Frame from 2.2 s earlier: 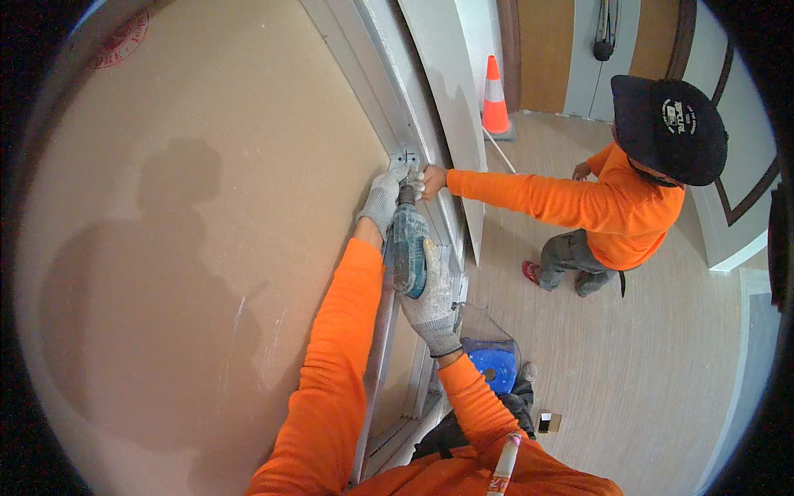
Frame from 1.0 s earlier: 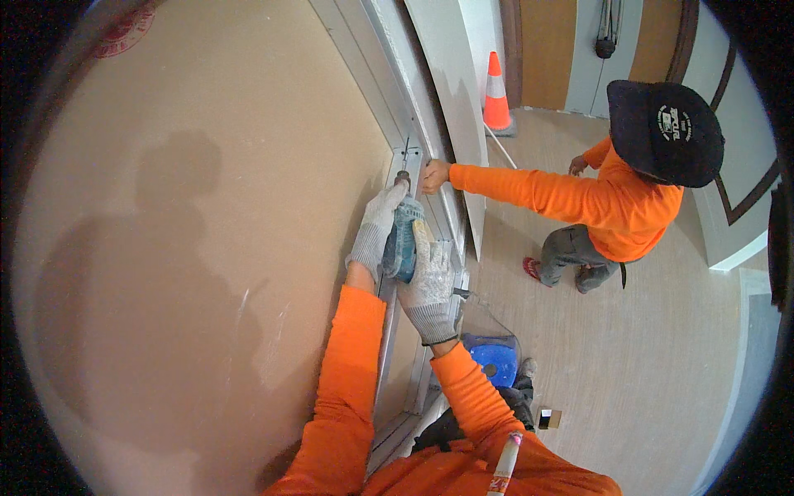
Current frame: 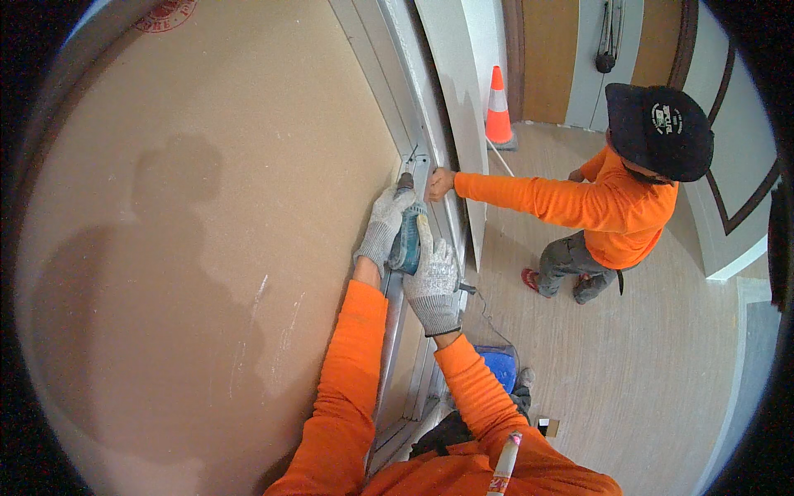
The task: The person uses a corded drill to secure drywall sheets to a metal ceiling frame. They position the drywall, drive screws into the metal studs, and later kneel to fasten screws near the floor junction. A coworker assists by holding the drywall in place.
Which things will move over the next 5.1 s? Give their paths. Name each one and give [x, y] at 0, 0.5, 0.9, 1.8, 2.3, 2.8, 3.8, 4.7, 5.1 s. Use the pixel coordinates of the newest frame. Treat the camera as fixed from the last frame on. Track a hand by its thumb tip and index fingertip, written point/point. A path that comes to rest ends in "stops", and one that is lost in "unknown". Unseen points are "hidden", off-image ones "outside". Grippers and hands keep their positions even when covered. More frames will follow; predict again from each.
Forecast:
teal corded drill: [407, 233] [410, 234] [418, 231] [418, 236] [425, 230] [411, 233] [411, 231] [413, 228] [416, 225]
left hand: [411, 193]/[411, 190] [424, 192]/[423, 187] [414, 184]/[415, 183] [416, 154]/[420, 162] [417, 163]/[423, 175] [422, 214]/[410, 210] [419, 207]/[413, 203] [421, 202]/[418, 200] [421, 196]/[420, 198]
right hand: [413, 270]/[428, 219] [414, 265]/[435, 222] [419, 265]/[437, 222] [421, 270]/[440, 230] [416, 270]/[440, 226] [407, 276]/[432, 227] [409, 267]/[431, 221] [415, 265]/[432, 216] [416, 258]/[434, 211]

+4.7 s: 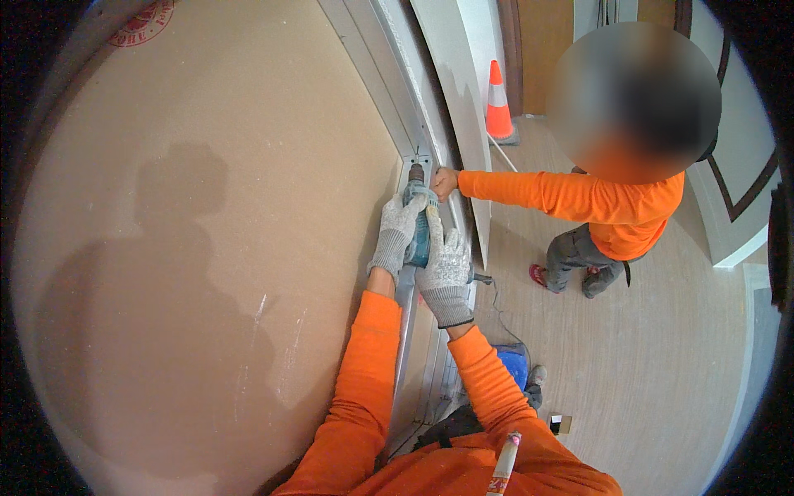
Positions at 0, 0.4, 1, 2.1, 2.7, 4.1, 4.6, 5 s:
teal corded drill: [418, 224] [421, 221] [423, 207] [416, 215] [417, 216] [560, 373] [577, 367] [580, 408]
left hand: [425, 197]/[422, 196] [425, 192]/[423, 194] [420, 184]/[420, 186] [417, 187]/[417, 186] [415, 187]/[417, 186] [534, 419]/[537, 403] outside outside
right hand: [422, 262]/[437, 211] [422, 255]/[438, 206] [428, 242]/[436, 196] [421, 247]/[432, 200] [419, 248]/[432, 205] [566, 394]/[568, 365] [579, 385]/[575, 360] [601, 421]/[586, 400]

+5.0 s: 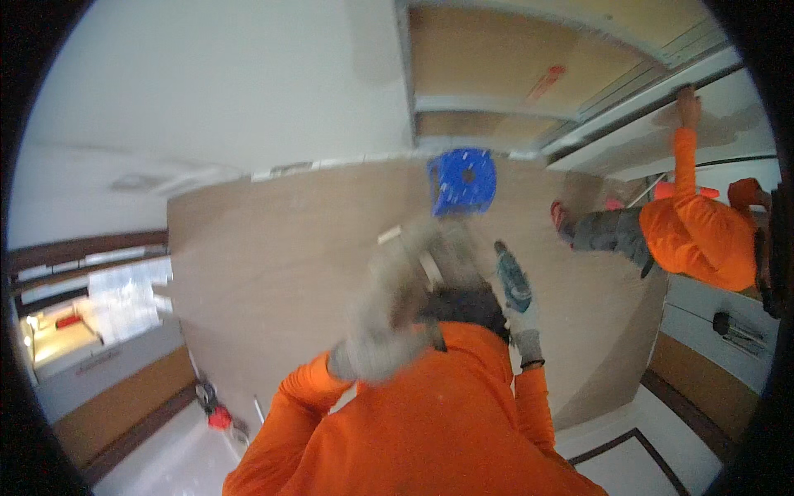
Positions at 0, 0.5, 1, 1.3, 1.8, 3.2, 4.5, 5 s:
teal corded drill: [512, 278] [424, 354] [395, 364] [404, 370] [409, 373] [344, 311] [471, 281] [469, 289]
blue plastic stool: [462, 181] [462, 181] [462, 181] [462, 181] [475, 190] [524, 324] [506, 333] [506, 333]
left hand: [421, 323]/[412, 244] [347, 356]/[359, 343] [362, 343]/[385, 341] [361, 354]/[366, 341] [370, 365]/[377, 351] [313, 292]/[326, 284] [464, 274]/[449, 278] [455, 279]/[450, 289]
right hand: [504, 313]/[521, 282] [425, 390]/[428, 357] [431, 352]/[423, 326] [482, 227]/[480, 231] [486, 188]/[481, 189] [548, 346]/[542, 350] [515, 172]/[516, 168] [494, 167]/[502, 166]

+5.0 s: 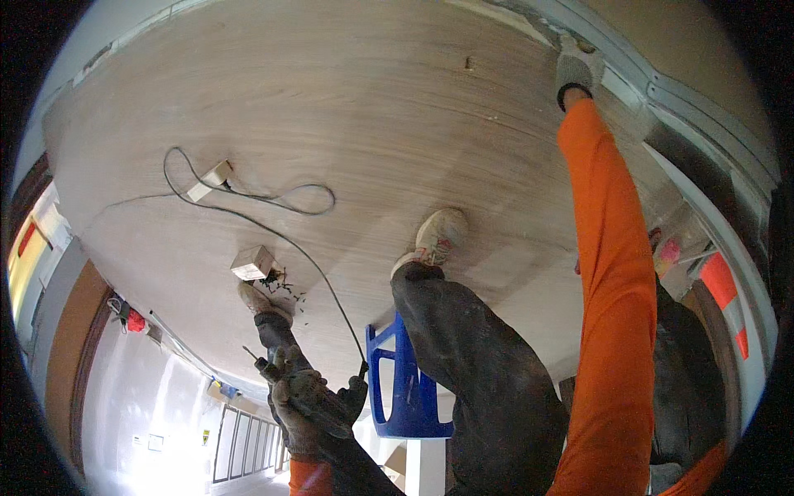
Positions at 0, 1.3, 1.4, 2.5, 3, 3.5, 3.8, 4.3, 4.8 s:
teal corded drill: [318, 399] [255, 399] [259, 398] [285, 403] [287, 402] [287, 404] [287, 404] [286, 406] [270, 399]
cardboard box of screws: [253, 263] [253, 263] [253, 263] [253, 263] [253, 263] [256, 252] [258, 251] [235, 232] [224, 227]
left hand: [288, 377]/[291, 356] [206, 391]/[216, 363] [208, 390]/[217, 363] [211, 396]/[221, 375] [214, 397]/[225, 376] [213, 398]/[222, 377] [214, 399]/[222, 377] [210, 399]/[222, 377] [194, 395]/[204, 371]
right hand: [568, 32]/[586, 41] [320, 248]/[324, 240] [308, 258]/[311, 251] [285, 248]/[286, 246] [285, 259]/[288, 251] [282, 245]/[256, 228] [270, 238]/[261, 218] [241, 216]/[243, 201] [229, 207]/[228, 189]

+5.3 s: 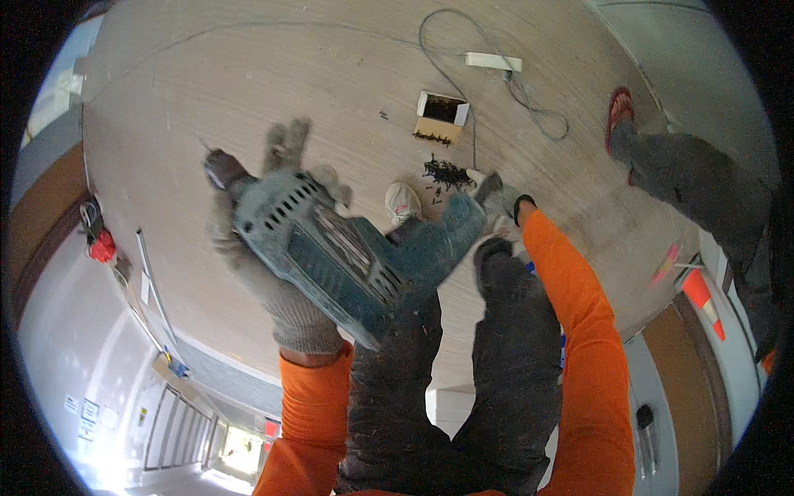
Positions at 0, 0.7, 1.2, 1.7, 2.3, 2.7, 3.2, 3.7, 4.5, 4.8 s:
teal corded drill: [333, 254] [345, 92] [297, 110] [308, 134] stops
cardboard box of screws: [440, 115] [440, 115] [440, 115] [445, 110] [444, 113] [432, 107] [425, 107] [425, 107] [433, 114] [429, 115]
left hand: [210, 205]/[279, 136] [236, 72]/[258, 70] [239, 89]/[256, 88] [265, 111]/[243, 118] [411, 102]/[395, 74] [407, 95]/[407, 67] [376, 106]/[380, 84] [382, 112]/[387, 92] [417, 105]/[419, 77] [408, 104]/[405, 76]
right hand: [472, 175]/[477, 168] [494, 126]/[494, 115] [463, 143]/[466, 134] [466, 124]/[454, 132] [487, 104]/[501, 93] [488, 121]/[492, 115] [466, 93]/[463, 83] [467, 105]/[468, 99] [467, 110]/[471, 100] [471, 92]/[475, 83]

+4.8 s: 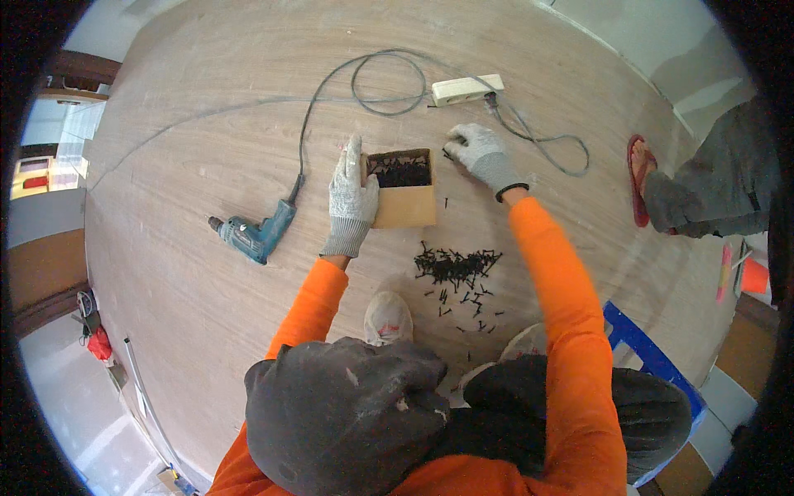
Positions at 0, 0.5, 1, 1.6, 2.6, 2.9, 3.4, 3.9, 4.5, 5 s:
black screw: [445, 202] [445, 202] [445, 202] [445, 202] [445, 202] [445, 202] [445, 202] [445, 202] [436, 181] [427, 160]
left hand: [371, 176]/[354, 135] [367, 174]/[342, 139] [367, 176]/[343, 142] [369, 182]/[343, 151] [369, 179]/[342, 147] [368, 180]/[340, 147] stops
right hand: [451, 144]/[454, 133] [448, 165]/[443, 154] [433, 109]/[434, 107] [440, 120]/[440, 114] [436, 109]/[439, 105] [416, 126]/[419, 125] [426, 108]/[434, 101] [414, 142]/[414, 137] [451, 205]/[451, 194] [439, 172]/[438, 161]

